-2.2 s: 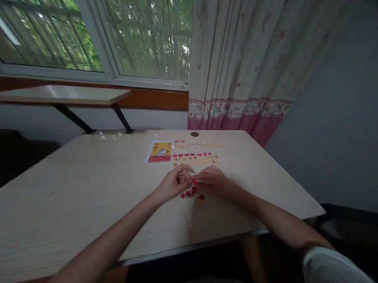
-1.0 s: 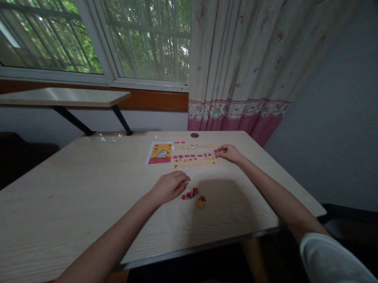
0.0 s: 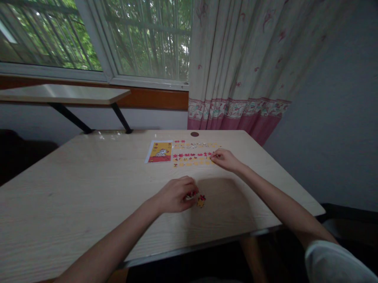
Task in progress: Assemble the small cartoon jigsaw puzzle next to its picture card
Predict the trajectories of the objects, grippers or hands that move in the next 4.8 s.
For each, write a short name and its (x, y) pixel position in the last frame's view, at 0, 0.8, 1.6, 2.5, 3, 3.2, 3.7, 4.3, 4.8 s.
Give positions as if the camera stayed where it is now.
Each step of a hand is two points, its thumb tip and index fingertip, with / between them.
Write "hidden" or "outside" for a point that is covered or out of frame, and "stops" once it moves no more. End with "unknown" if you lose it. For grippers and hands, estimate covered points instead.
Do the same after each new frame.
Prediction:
yellow puzzle piece: (200, 204) (192, 182) (207, 163) (221, 144) stops
left hand: (196, 199)/(197, 197) (191, 185)/(190, 182) (188, 184)/(187, 180) unknown
right hand: (213, 159)/(211, 159) (200, 181)/(198, 180) (211, 164)/(210, 164) (222, 143)/(223, 143) (222, 144)/(221, 144) (222, 144)/(221, 144) (223, 144)/(221, 143) (199, 190)/(195, 188) (198, 189)/(197, 189)

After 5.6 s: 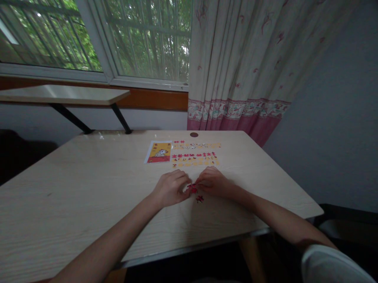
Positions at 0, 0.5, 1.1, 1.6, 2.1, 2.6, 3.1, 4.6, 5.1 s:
red patterned puzzle piece: (193, 186) (202, 167) (203, 165) (193, 142) (188, 142) stops
red and white puzzle piece: hidden (188, 193) (188, 193) (188, 193) (188, 193) (188, 193) (183, 192) (203, 164) (197, 139)
left hand: (190, 188)/(189, 185) (186, 184)/(185, 181) (186, 185)/(184, 186) (186, 186)/(185, 187) (186, 185)/(185, 187) (181, 186)/(182, 187) (185, 195)/(186, 193) (179, 197)/(180, 193) (180, 193)/(184, 191)
right hand: (197, 186)/(197, 186) (206, 168)/(207, 168) (208, 166)/(207, 165) (196, 142)/(197, 142) (191, 141)/(192, 141) (193, 160)/(192, 161) (197, 181)/(196, 182) (207, 164)/(207, 164) (199, 138)/(198, 138)

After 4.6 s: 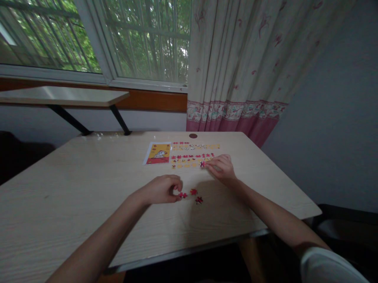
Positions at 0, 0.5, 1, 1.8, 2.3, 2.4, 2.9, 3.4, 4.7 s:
red and white puzzle piece: (203, 165) (196, 140) (193, 142) stops
pinkish red puzzle piece: (184, 195) (184, 195) (184, 195) (183, 178) (189, 172) (198, 163) (207, 154) (205, 154) (198, 145)
left hand: (178, 198)/(179, 194) (179, 195)/(183, 193) (179, 195)/(182, 195) (180, 180)/(181, 178) (182, 181)/(183, 174) (181, 181)/(182, 174) (182, 185)/(180, 187) (183, 187)/(181, 188) (188, 190)/(188, 190)
right hand: (207, 165)/(206, 166) (198, 139)/(198, 139) (195, 142)/(195, 142) (189, 180)/(188, 180) (193, 173)/(194, 173) (200, 163)/(201, 163) (211, 154)/(210, 155) (208, 153)/(208, 154) (198, 151)/(197, 152)

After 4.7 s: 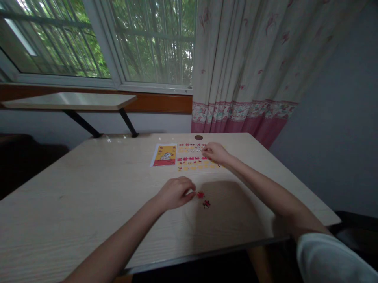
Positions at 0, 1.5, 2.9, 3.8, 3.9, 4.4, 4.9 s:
red puzzle piece: (201, 195) (212, 162) (224, 156) stops
yellow and white puzzle piece: hidden (201, 195) (201, 195) (201, 195) (202, 195) (198, 186) (199, 184)
left hand: (194, 193)/(194, 192) (192, 185)/(199, 177) (191, 190)/(197, 187) (197, 196)/(198, 194) (197, 196)/(199, 196) (194, 189)/(195, 186) (194, 185)/(194, 182)
right hand: (203, 152)/(202, 153) (214, 161)/(214, 164) (227, 156)/(226, 155) (225, 155)/(224, 155) (221, 158)/(220, 159) (206, 178)/(204, 179) (202, 183)/(202, 184)

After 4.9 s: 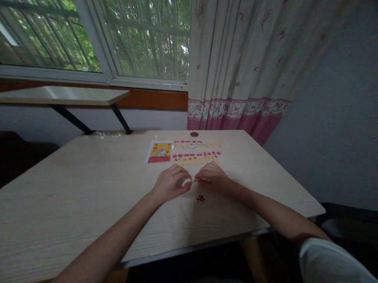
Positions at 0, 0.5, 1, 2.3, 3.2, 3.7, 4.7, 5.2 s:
yellow and white puzzle piece: (193, 180) (202, 165) (208, 157) (225, 144) stops
dark red puzzle piece: (201, 198) (201, 198) (201, 198) (198, 192) (197, 192) (195, 177) (207, 159) (208, 145)
left hand: (189, 181)/(189, 179) (188, 180)/(189, 175) (192, 189)/(195, 189) (196, 193)/(196, 191) (197, 193)/(198, 192) (193, 178)/(193, 178) (188, 182)/(189, 183) (188, 182)/(188, 185)
right hand: (197, 179)/(197, 180) (206, 165)/(206, 166) (212, 156)/(211, 156) (226, 144)/(225, 144) (215, 152)/(213, 152) (198, 179)/(196, 179) (209, 160)/(209, 160) (209, 146)/(209, 146)

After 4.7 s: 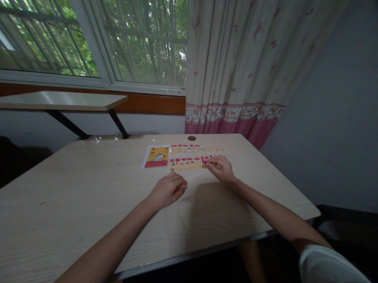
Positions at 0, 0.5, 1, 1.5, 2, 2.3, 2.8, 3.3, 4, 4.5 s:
cartoon picture card: (156, 156) (156, 156) (156, 156) (156, 156) (156, 156) (157, 156) (157, 158) (154, 162) (153, 167) (153, 167)
dark red puzzle piece: (204, 163) (206, 149) (203, 144) stops
left hand: (186, 186)/(187, 187) (186, 187)/(186, 190) (185, 188)/(186, 190) (185, 187)/(185, 189) (178, 180)/(179, 182) (148, 160)/(149, 160) (143, 167)/(146, 162) (143, 169)/(145, 161) (142, 171)/(144, 165) (140, 172)/(144, 164)
right hand: (207, 164)/(206, 164) (207, 150)/(207, 150) (205, 145)/(205, 145) (206, 145)/(206, 144) (210, 177)/(205, 174) (212, 178)/(209, 177) (222, 168)/(221, 169) (224, 166)/(221, 166) stops

